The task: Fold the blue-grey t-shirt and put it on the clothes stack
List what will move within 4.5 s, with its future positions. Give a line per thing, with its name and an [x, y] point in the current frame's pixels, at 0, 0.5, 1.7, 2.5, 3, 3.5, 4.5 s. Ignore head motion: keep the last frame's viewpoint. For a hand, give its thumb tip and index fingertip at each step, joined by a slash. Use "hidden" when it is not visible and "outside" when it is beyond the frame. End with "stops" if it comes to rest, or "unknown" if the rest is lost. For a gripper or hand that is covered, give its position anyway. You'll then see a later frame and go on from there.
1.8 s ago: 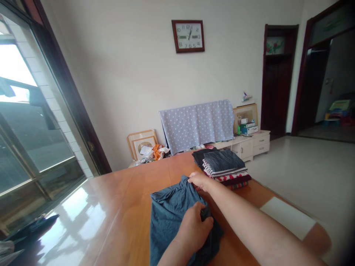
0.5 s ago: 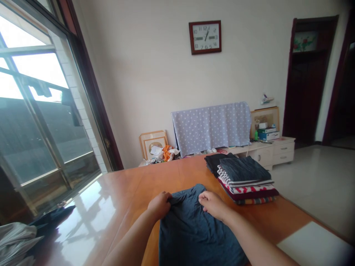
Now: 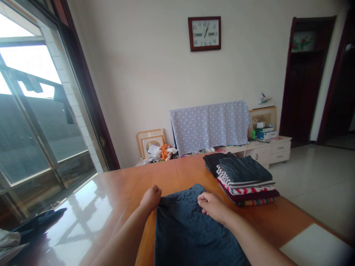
blue-grey t-shirt: [189, 231] [192, 227] [199, 223] [191, 239] [194, 247] [186, 249] [186, 256]
left hand: [161, 191]/[162, 195] [171, 193]/[173, 193] [189, 186]/[191, 185] [168, 211]/[160, 199] outside/[183, 250] outside outside
right hand: [200, 202]/[198, 202] [202, 201]/[198, 201] [204, 198]/[198, 194] [202, 215]/[197, 202] [201, 212]/[196, 201] [225, 255]/[223, 256] outside/[229, 265]

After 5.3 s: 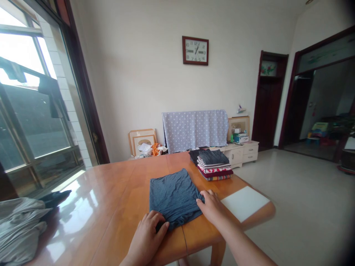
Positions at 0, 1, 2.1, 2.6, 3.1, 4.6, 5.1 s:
left hand: [168, 222]/[166, 227] [171, 226]/[166, 227] [169, 224]/[167, 230] [160, 218]/[163, 218] [158, 216]/[159, 222] [162, 187]/[168, 187] [149, 185]/[155, 183]
right hand: [200, 200]/[201, 197] [201, 199]/[202, 200] [201, 200]/[202, 200] [201, 199]/[202, 199] [200, 199]/[202, 201] [193, 184]/[193, 186] [194, 181]/[195, 184]

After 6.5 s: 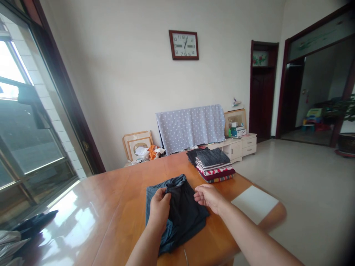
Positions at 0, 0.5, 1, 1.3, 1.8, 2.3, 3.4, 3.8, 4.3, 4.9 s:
blue-grey t-shirt: [179, 211] [179, 210] [177, 211] [161, 217] [122, 235] [106, 247] [139, 227] [144, 229] [144, 228] [141, 228]
left hand: [173, 195]/[173, 192] [174, 206]/[177, 203] [164, 213]/[166, 212] [128, 212]/[128, 211] [54, 254]/[52, 246] outside outside outside outside [81, 265]/outside
right hand: [196, 189]/[195, 191] [182, 179]/[182, 182] [173, 176]/[175, 177] [156, 172]/[156, 171] [110, 187]/[111, 185] unknown

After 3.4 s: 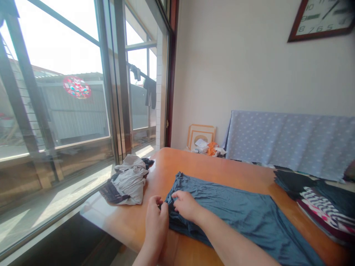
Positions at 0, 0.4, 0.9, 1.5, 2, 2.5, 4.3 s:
blue-grey t-shirt: [233, 218] [239, 225] [241, 224] [236, 221] [239, 224] [225, 221] [205, 211]
left hand: [164, 203]/[162, 200] [168, 206]/[169, 201] [184, 210]/[178, 220] [185, 211]/[176, 218] [181, 208]/[175, 213] [176, 189]/[168, 194] [170, 214]/[168, 214]
right hand: [175, 202]/[170, 197] [203, 220]/[196, 218] [220, 240]/[213, 240] [262, 257]/[259, 262] [279, 259]/outside [268, 214]/[269, 226] unknown

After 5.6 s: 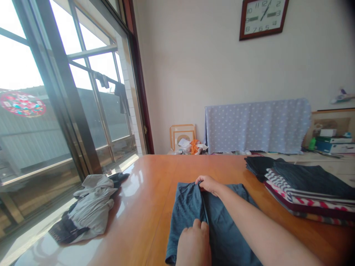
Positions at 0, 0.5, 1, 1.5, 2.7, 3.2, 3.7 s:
blue-grey t-shirt: [214, 224] [213, 226] [214, 228] [216, 224] [220, 221] [223, 230] [212, 217]
left hand: [204, 243]/[207, 236] [202, 230]/[198, 222] outside/[206, 227] [206, 260]/[195, 224] [248, 253]/[247, 247] outside/[268, 239] unknown
right hand: [200, 188]/[196, 184] [199, 179]/[196, 180] [190, 191]/[191, 183] [175, 194]/[177, 186] [262, 208]/[270, 214] [270, 230]/[260, 212] [253, 194]/[257, 198]

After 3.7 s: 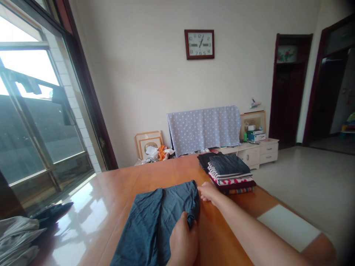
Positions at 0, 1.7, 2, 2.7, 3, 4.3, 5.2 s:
blue-grey t-shirt: [161, 222] [144, 235] [142, 236] [139, 243] [138, 239] [140, 234] [143, 232]
right hand: [197, 188]/[200, 191] [138, 192]/[142, 190] [141, 191]/[144, 190] [136, 205]/[136, 207] [145, 192]/[145, 198] [149, 244]/[148, 238] [151, 243]/[150, 238]

